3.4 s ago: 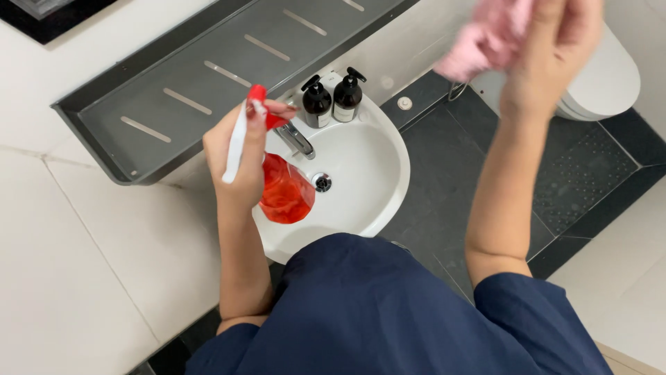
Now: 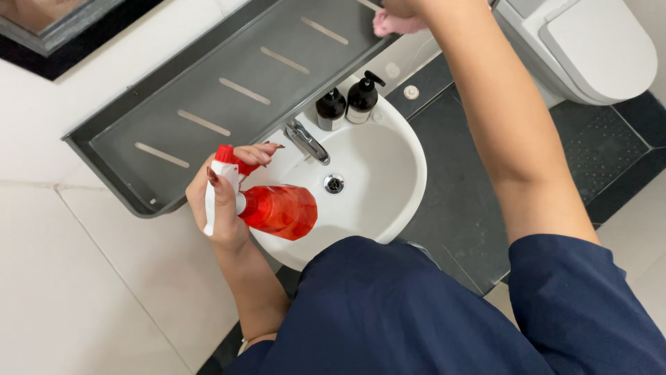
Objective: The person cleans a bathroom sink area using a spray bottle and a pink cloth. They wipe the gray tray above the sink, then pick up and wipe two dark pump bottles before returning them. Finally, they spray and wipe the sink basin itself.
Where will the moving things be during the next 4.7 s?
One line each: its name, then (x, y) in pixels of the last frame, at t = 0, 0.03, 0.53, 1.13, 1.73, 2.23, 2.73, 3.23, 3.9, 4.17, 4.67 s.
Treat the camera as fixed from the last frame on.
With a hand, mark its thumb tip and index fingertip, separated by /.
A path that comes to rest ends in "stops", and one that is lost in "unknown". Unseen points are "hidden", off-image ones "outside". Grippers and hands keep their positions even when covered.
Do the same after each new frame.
red spray bottle with white trigger head: (266, 207) (265, 206) (271, 206) (272, 201) (275, 194) (275, 196) (284, 208) (264, 272) (260, 296) (255, 298) (236, 310)
pink cloth: (388, 28) (387, 28) (296, 77) (461, 10) (467, 1) outside (459, 8) (353, 60) (386, 57) (355, 83) (299, 147)
left hand: (217, 180)/(253, 159) (215, 178)/(253, 159) (218, 172)/(258, 157) (220, 169)/(256, 154) (228, 170)/(261, 155) (232, 168)/(264, 155) (233, 179)/(270, 161) (207, 274)/(242, 236) (205, 301)/(245, 256) (201, 302)/(241, 258) (184, 321)/(227, 271)

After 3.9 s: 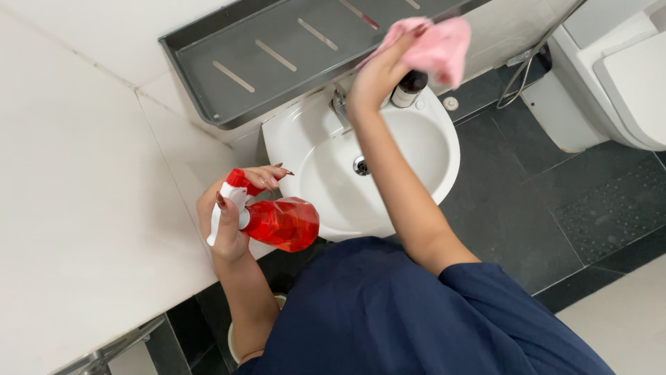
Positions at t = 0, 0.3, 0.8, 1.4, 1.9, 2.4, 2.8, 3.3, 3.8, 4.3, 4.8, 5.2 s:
red spray bottle with white trigger head: (271, 221) (265, 223) (246, 229) (229, 217) (225, 212) (218, 215) (225, 218) (218, 216) (232, 217) (234, 215) (245, 211) (257, 206)
pink cloth: (432, 47) (396, 66) (331, 117) (341, 7) (197, 93) (337, 10) (197, 47) (236, 54) (203, 66) (268, 59) (273, 62) (291, 59)
left hand: (224, 203)/(263, 187) (219, 206)/(259, 189) (200, 219)/(244, 197) (173, 188)/(215, 170) (175, 183)/(212, 166) (168, 183)/(203, 170) (174, 184)/(211, 171) (168, 185)/(203, 173) (190, 187)/(220, 171) (191, 185)/(221, 171) (195, 181)/(227, 168) (210, 173)/(238, 162)
right hand: (406, 35)/(394, 26) (371, 57)/(354, 55) (323, 148)/(320, 132) (367, 25)/(362, 19) (214, 125)/(206, 107) (350, 24)/(346, 17) (198, 79)/(222, 74) (254, 84)/(258, 69) (216, 120)/(192, 99) (284, 89)/(256, 87) (288, 89)/(253, 90) (307, 79)/(273, 83)

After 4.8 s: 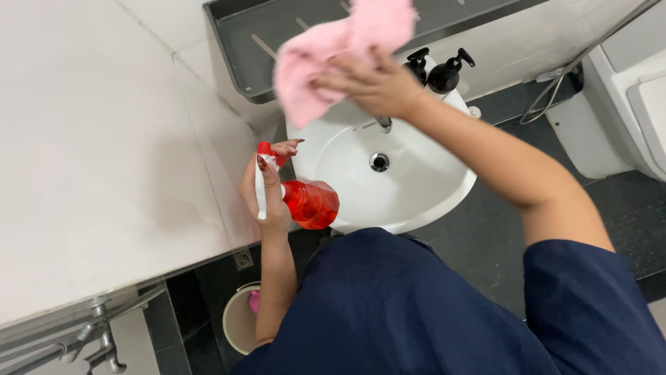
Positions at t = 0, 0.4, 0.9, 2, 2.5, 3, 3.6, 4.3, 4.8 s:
red spray bottle with white trigger head: (302, 199) (314, 196) (346, 184) (367, 177) (365, 173) (354, 178) (315, 191) (308, 198) (323, 192)
pink cloth: (338, 54) (354, 54) (527, 18) hidden hidden hidden outside (366, 13) outside
left hand: (262, 163)/(287, 154) (278, 157)/(299, 149) (316, 144)/(335, 140) (342, 142)/(354, 137) (339, 139)/(353, 134) (325, 142)/(342, 137) (280, 158)/(302, 148) (277, 164)/(299, 158) (292, 162)/(312, 151)
right hand: (346, 84)/(315, 80) (364, 76)/(334, 75) (502, 26)/outside unknown

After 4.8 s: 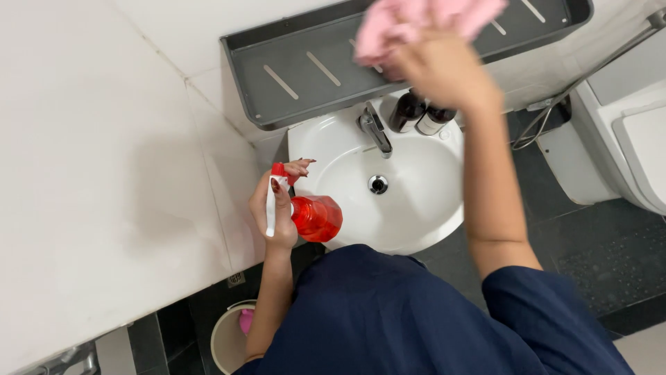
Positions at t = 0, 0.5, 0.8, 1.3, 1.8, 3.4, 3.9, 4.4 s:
red spray bottle with white trigger head: (307, 214) (314, 213) (316, 212) (314, 213) (319, 210) (328, 189) (307, 194) (301, 190)
pink cloth: (418, 23) (423, 29) (474, 12) (269, 59) (479, 16) hidden (402, 18) (479, 29)
left hand: (276, 185)/(298, 174) (287, 184)/(307, 173) (290, 184)/(309, 174) (289, 183)/(304, 173) (298, 180)/(312, 171) (313, 139)/(330, 134) (278, 156)/(302, 146) (266, 163)/(288, 151)
right hand: (395, 54)/(391, 48) (412, 59)/(405, 53) (476, 11)/(474, 11) (267, 100)/(259, 95) (482, 15)/(482, 17) unknown

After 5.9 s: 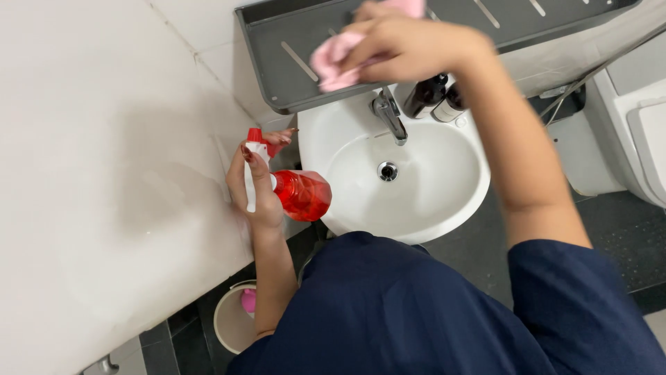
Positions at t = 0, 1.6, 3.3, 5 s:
red spray bottle with white trigger head: (292, 191) (325, 187) (350, 202) (343, 195)
pink cloth: (349, 52) (561, 23) hidden hidden
left hand: (251, 153)/(278, 142) (296, 150)/(319, 144) (317, 189)/(351, 162) (324, 169)/(349, 154)
right hand: (361, 80)/(350, 80) outside/(472, 2) unknown

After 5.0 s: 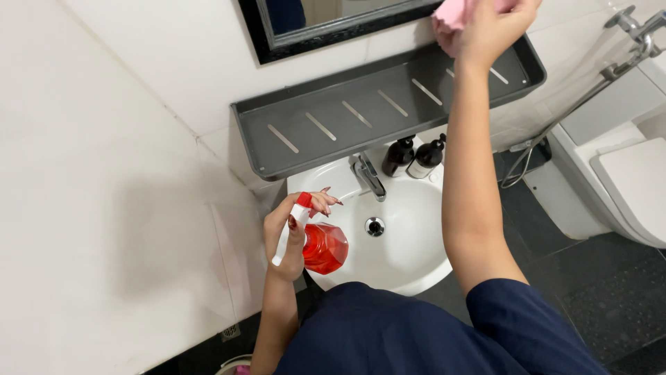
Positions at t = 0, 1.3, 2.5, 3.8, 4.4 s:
red spray bottle with white trigger head: (315, 244) (301, 243) (310, 250) (364, 203) (382, 211)
pink cloth: hidden (436, 69) (309, 113) (466, 201) (456, 125)
left hand: (293, 222)/(320, 208) (275, 233)/(305, 210) (288, 226)/(309, 213) (366, 168)/(370, 169) (376, 181)/(383, 182)

